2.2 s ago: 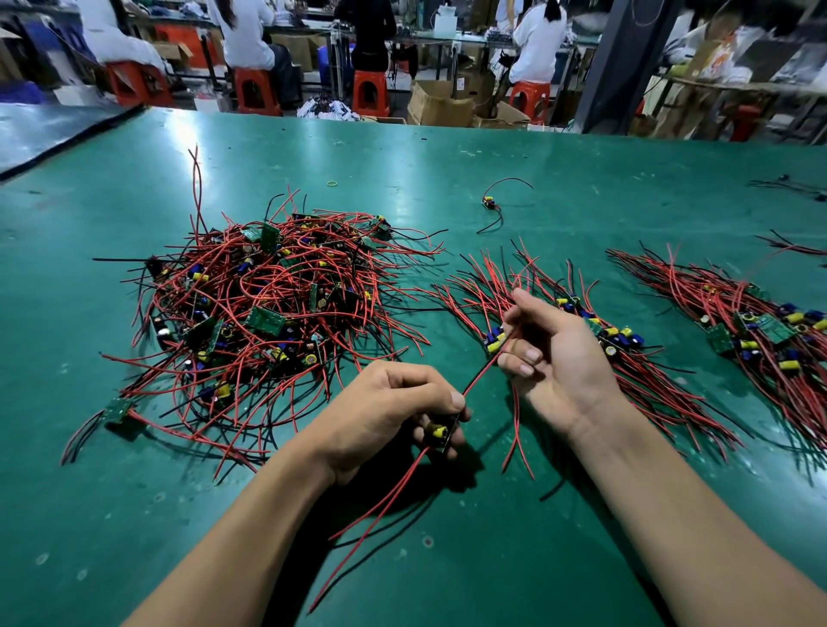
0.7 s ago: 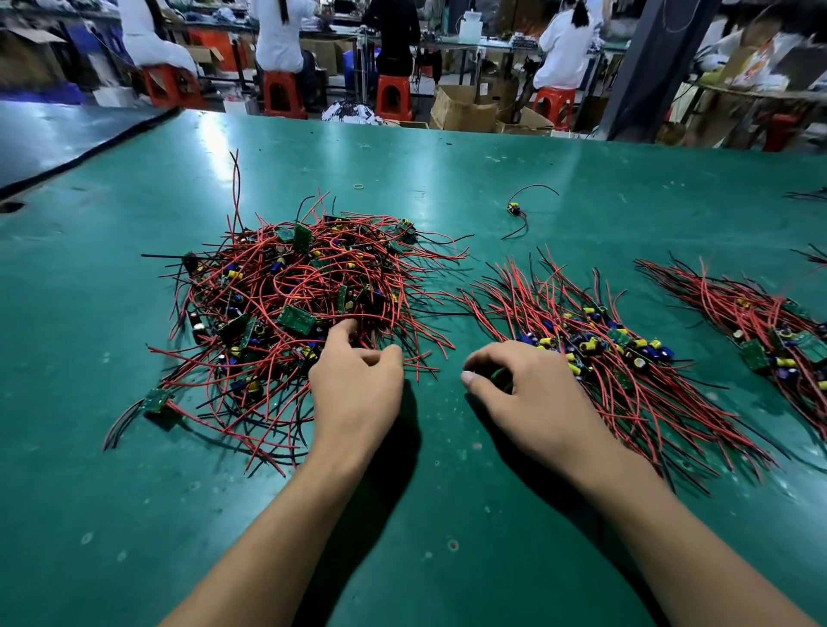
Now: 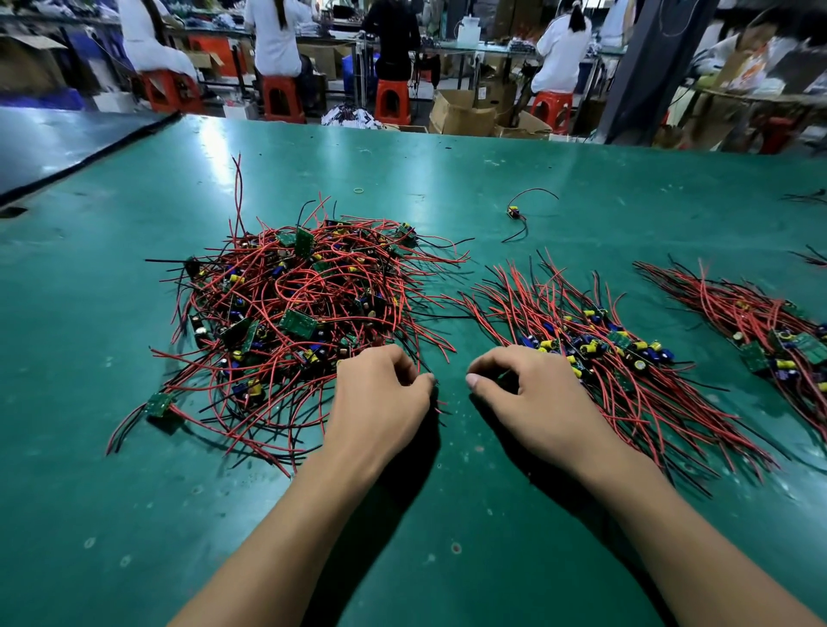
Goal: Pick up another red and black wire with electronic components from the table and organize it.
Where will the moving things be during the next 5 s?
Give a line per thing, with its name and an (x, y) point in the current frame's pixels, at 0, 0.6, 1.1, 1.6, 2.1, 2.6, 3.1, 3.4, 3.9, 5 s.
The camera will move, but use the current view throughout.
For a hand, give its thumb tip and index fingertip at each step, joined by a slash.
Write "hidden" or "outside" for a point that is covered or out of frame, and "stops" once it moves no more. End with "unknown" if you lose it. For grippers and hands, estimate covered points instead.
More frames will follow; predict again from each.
small circuit board with red and black wires: hidden (452, 340) (551, 283) (476, 366) (494, 378) (488, 396) (486, 403) (484, 406) (481, 429) (468, 414)
left hand: (432, 370)/(418, 386) (525, 392)/(531, 387) (439, 337)/(433, 321) (464, 340)/(479, 361) (495, 379)/(503, 384) (490, 383)/(505, 388) (488, 384)/(507, 394) (495, 378)/(507, 397) (509, 411)/(510, 424) (488, 382)/(497, 400)
right hand: (468, 375)/(468, 375) (476, 349)/(461, 338) (572, 282)/(548, 279) (479, 332)/(470, 344) (487, 333)/(482, 346) (476, 354)/(485, 366) (472, 352)/(490, 357) (473, 351)/(496, 357) (494, 332)/(521, 343) (475, 357)/(459, 358)

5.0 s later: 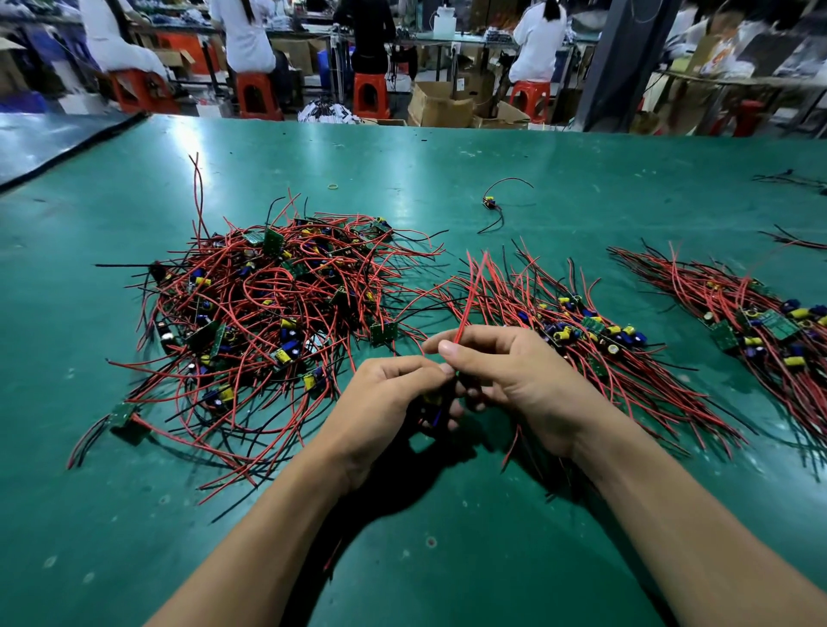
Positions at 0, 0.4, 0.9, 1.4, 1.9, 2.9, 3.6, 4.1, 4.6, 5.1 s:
small circuit board with red and black wires: (438, 407) (432, 403) (420, 402) (422, 390) (411, 348) (462, 295) (460, 383) (460, 395) (441, 397) (446, 405)
left hand: (457, 374)/(466, 391) (457, 373)/(459, 395) (448, 375)/(448, 395) (440, 346)/(452, 370) (413, 322)/(408, 312) (444, 358)/(454, 322) (461, 373)/(459, 372) (477, 384)/(468, 380) (450, 376)/(452, 383) (453, 369)/(470, 385)
right hand: (443, 350)/(428, 352) (473, 310)/(485, 324) (498, 287)/(521, 307) (514, 273)/(491, 297) (415, 385)/(437, 364) (481, 296)/(442, 319) (441, 346)/(460, 353) (449, 344)/(461, 357) (442, 349)/(448, 368) (437, 353)/(444, 368)

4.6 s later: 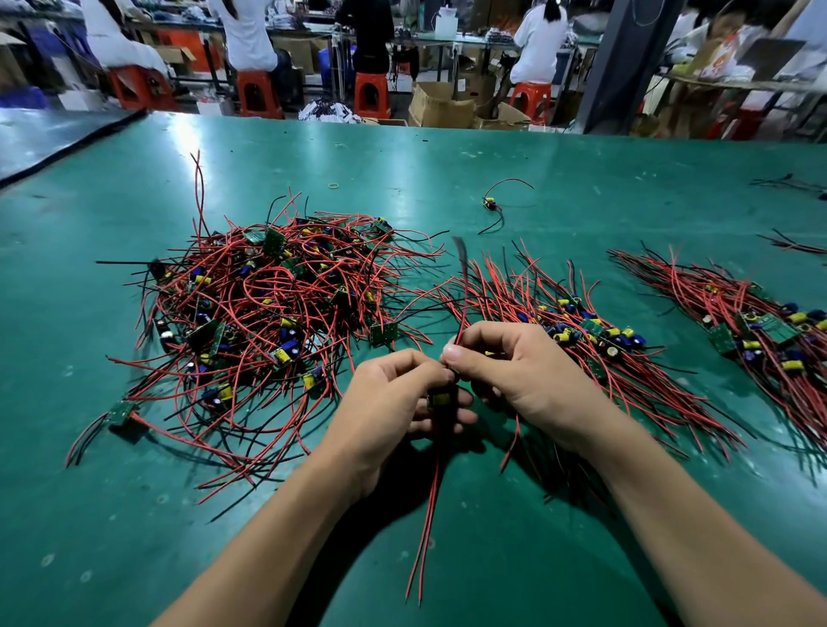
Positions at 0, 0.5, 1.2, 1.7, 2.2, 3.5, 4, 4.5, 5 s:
small circuit board with red and black wires: (442, 398) (446, 406) (451, 421) (436, 419) (437, 415) (436, 420) (430, 402) (436, 361) (487, 330)
left hand: (450, 377)/(453, 384) (454, 370)/(471, 387) (461, 388)/(469, 405) (450, 384)/(457, 402) (454, 382)/(464, 409) (453, 385)/(459, 412) (445, 365)/(453, 394) (373, 303)/(428, 325) (388, 344)/(392, 321)
right hand: (443, 350)/(449, 369) (438, 355)/(445, 369) (487, 302)/(475, 322) (528, 271)/(492, 297) (450, 339)/(452, 342) (510, 295)/(508, 293) (518, 293)/(524, 290) (447, 331)/(453, 325) (484, 327)/(494, 292)

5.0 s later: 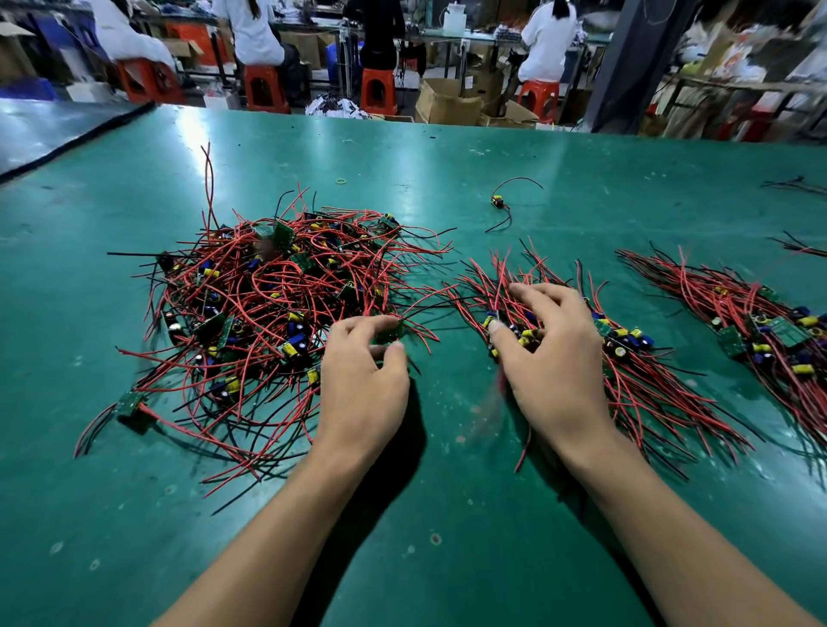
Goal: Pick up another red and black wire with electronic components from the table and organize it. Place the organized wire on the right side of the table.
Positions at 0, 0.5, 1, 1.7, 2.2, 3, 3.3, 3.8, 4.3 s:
small circuit board with red and black wires: (389, 334) (399, 334) (407, 333) (457, 356) (482, 338) (466, 392) (467, 399) (464, 406) (449, 397)
left hand: (396, 341)/(400, 317) (402, 352)/(401, 320) (410, 346)/(408, 309) (435, 374)/(466, 364) (453, 342)/(472, 358) (466, 376)/(464, 366) (470, 386)/(470, 378) (473, 378)/(471, 383) (458, 371)/(459, 375)
right hand: (492, 325)/(503, 291) (461, 341)/(485, 377) (476, 355)/(484, 351) (464, 352)/(457, 334) (513, 283)/(496, 276) (458, 345)/(439, 330) (455, 351)/(470, 360) (454, 340)/(466, 353) (448, 350)/(443, 357)

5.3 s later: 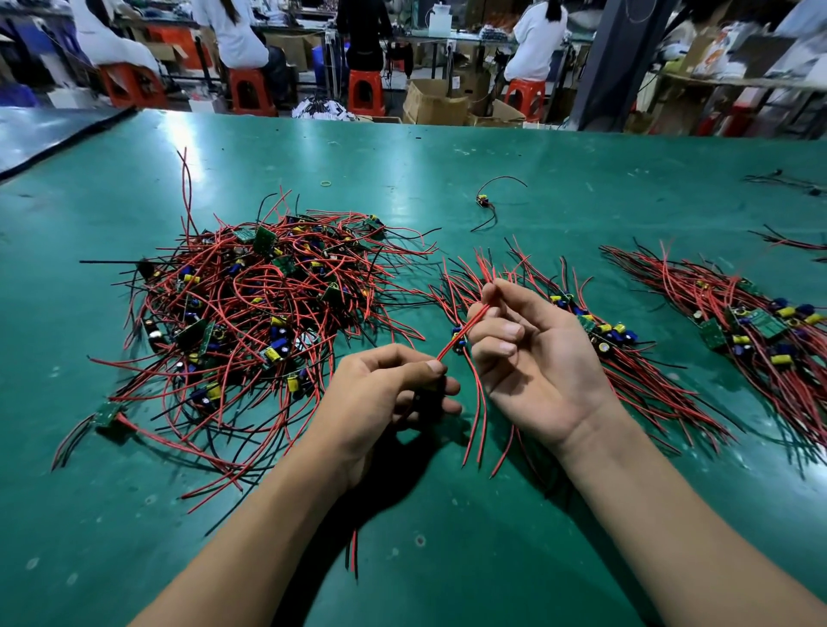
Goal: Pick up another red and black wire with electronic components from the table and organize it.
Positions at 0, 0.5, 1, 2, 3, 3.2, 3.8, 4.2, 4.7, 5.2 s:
small circuit board with red and black wires: (430, 394) (424, 398) (421, 399) (404, 343) (460, 302) (439, 344) (446, 370) (443, 385) (444, 396) (438, 400)
left hand: (444, 373)/(446, 376) (435, 363)/(440, 373) (444, 375)/(439, 382) (394, 318)/(400, 319) (421, 335)/(435, 310) (421, 318)/(444, 331) (457, 377)/(444, 362) (443, 378)/(445, 368) (441, 375)/(451, 376) (455, 368)/(460, 384)
right hand: (495, 283)/(486, 295) (423, 343)/(419, 355) (473, 304)/(485, 314) (459, 313)/(456, 321) (470, 309)/(447, 345) (446, 341)/(452, 384) (434, 335)/(463, 371) (440, 344)/(457, 370) (440, 339)/(435, 344) (431, 335)/(433, 355)

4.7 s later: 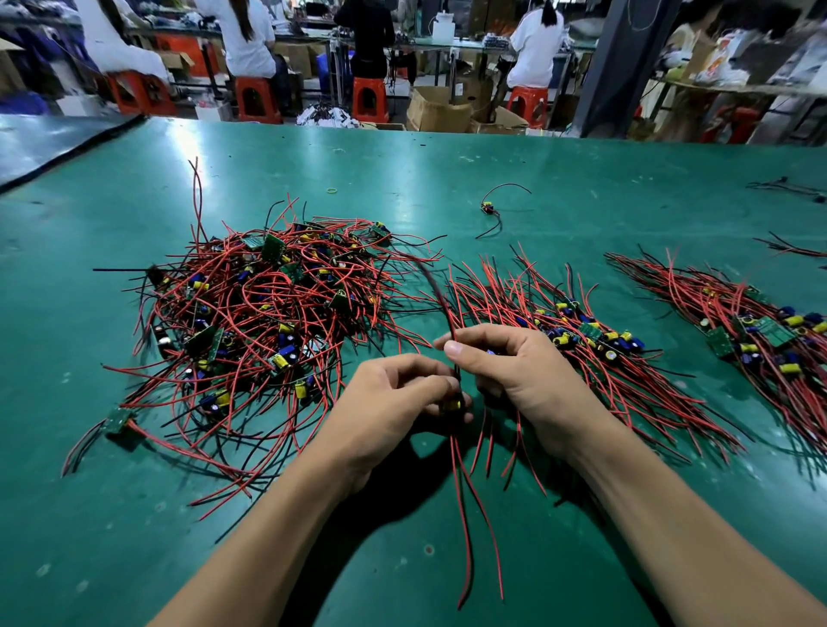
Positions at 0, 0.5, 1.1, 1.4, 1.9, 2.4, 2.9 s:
small circuit board with red and black wires: (451, 403) (446, 407) (436, 416) (430, 416) (425, 421) (422, 395) (437, 364)
left hand: (449, 383)/(458, 383) (462, 376)/(467, 392) (453, 385)/(456, 404) (455, 385)/(455, 406) (458, 393)/(455, 413) (427, 341)/(443, 362) (368, 301)/(428, 321)
right hand: (447, 347)/(442, 352) (438, 343)/(440, 363) (477, 312)/(457, 333) (510, 294)/(494, 310) (508, 304)/(512, 305) (522, 286)/(518, 291) (411, 381)/(424, 336)

